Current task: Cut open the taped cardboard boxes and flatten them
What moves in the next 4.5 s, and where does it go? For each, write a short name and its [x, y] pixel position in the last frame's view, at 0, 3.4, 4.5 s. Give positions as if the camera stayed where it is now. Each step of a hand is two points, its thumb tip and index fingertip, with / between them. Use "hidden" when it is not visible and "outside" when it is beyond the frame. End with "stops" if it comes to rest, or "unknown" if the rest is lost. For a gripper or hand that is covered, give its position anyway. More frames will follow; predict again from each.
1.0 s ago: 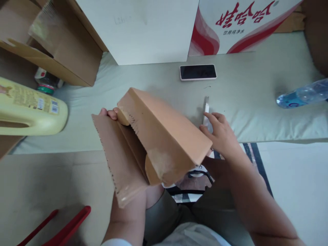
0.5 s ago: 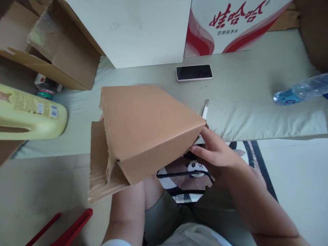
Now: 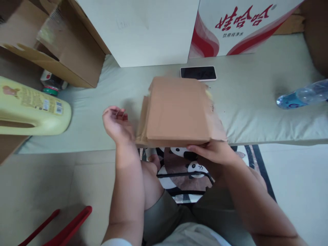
small brown cardboard box: [178, 113] [179, 130] [182, 89]
left hand: [109, 109]/[116, 110] [151, 112]/[151, 116] [141, 97]/[144, 97]
right hand: [188, 147]/[189, 144] [212, 120]/[215, 128] [226, 125]/[228, 130]

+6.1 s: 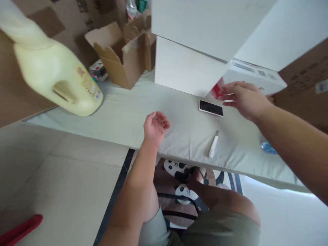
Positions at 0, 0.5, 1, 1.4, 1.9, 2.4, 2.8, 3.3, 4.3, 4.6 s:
small brown cardboard box: [120, 56] [122, 60] [164, 99] [200, 146] [190, 140] [182, 144] [179, 134] [193, 117] [179, 140] [180, 140]
left hand: [156, 111]/[160, 117] [128, 112]/[130, 115] [107, 117]/[113, 120] [139, 121]/[162, 123] [165, 122]/[166, 126] [172, 121]/[171, 119] [153, 112]/[156, 113] [163, 121]/[162, 139] [165, 124]/[162, 111] [166, 124]/[163, 111]
right hand: [224, 89]/[223, 90] [109, 72]/[107, 68] [176, 114]/[177, 123] [223, 166]/[223, 173] [211, 158]/[235, 145] [214, 163]/[204, 155] [210, 158]/[203, 149] [203, 157]/[210, 132] [209, 145]/[207, 138] [206, 154]/[209, 147]

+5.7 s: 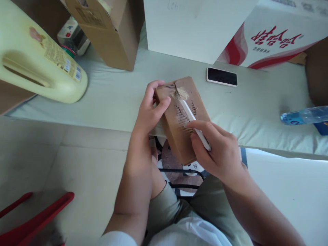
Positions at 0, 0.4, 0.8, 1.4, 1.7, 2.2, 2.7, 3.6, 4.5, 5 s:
small brown cardboard box: [183, 120] [183, 120] [184, 120] [184, 120] [184, 121] [184, 120] [183, 120] [184, 120] [185, 124] [188, 128]
white utility knife: [193, 121] [189, 119] [187, 114] [185, 116] [187, 115] [188, 115] [187, 114] [189, 118] [200, 134] [241, 114]
left hand: [170, 101]/[165, 84] [169, 100]/[164, 84] [171, 100]/[166, 85] [171, 99]/[167, 85] [171, 99]/[168, 85] [172, 99]/[167, 85] [171, 100]/[168, 86] [171, 98]/[167, 86] [172, 97]/[169, 87] [159, 88]/[163, 96]
right hand: [196, 134]/[186, 128] [192, 130]/[183, 124] [193, 134]/[184, 116] [192, 137]/[184, 115] [196, 138]/[188, 116] [195, 135]/[189, 113] [195, 132]/[189, 112] [196, 137]/[190, 116] [205, 144]/[195, 124] [227, 140]/[229, 117]

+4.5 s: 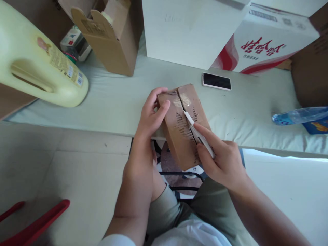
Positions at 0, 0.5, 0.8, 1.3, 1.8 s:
white utility knife: [198, 133] [234, 114] [222, 119] [221, 113] [221, 113]
left hand: [171, 100]/[168, 91] [159, 92]/[162, 100] [147, 88]/[156, 93] unknown
right hand: [202, 143]/[193, 126] [223, 139]/[224, 118] [223, 128]/[224, 118] [207, 140]/[198, 138] [218, 150]/[199, 134]

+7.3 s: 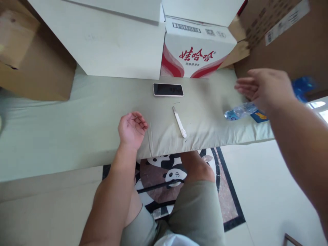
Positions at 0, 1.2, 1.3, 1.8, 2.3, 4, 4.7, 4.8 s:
small brown cardboard box: [33, 60] outside outside [51, 187] [116, 157] [119, 131] [110, 153] [110, 153]
left hand: [131, 112]/[137, 116] [29, 138]/[34, 144] [20, 147]/[29, 150] [2, 146]/[25, 138] [82, 133]/[93, 133] [120, 140]/[122, 141] [86, 128]/[87, 115] [85, 128]/[87, 115]
right hand: [251, 74]/[250, 74] [20, 91]/[16, 89] [29, 96]/[24, 93] [156, 176]/[153, 185] [165, 155]/[180, 141] [135, 153]/[133, 139] [179, 132]/[181, 123] [181, 132]/[182, 123]

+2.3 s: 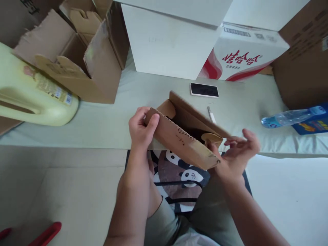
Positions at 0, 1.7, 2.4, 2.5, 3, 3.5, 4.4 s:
small brown cardboard box: [187, 133] [177, 115] [170, 133] [171, 132] [174, 133] [170, 134] [169, 136]
white utility knife: [212, 116] [212, 116] [213, 122] [214, 121] [242, 115] [190, 128] [182, 131]
left hand: [157, 111]/[157, 114] [163, 127]/[161, 129] [152, 109]/[145, 100] [152, 109]/[146, 100] [152, 110]/[153, 102] [153, 110]/[156, 104] [153, 113]/[156, 106]
right hand: [211, 144]/[235, 131] [187, 137]/[182, 126] [212, 129]/[213, 121] [214, 130]/[214, 122] [225, 120]/[222, 107] [175, 125]/[176, 118] [173, 130]/[168, 120]

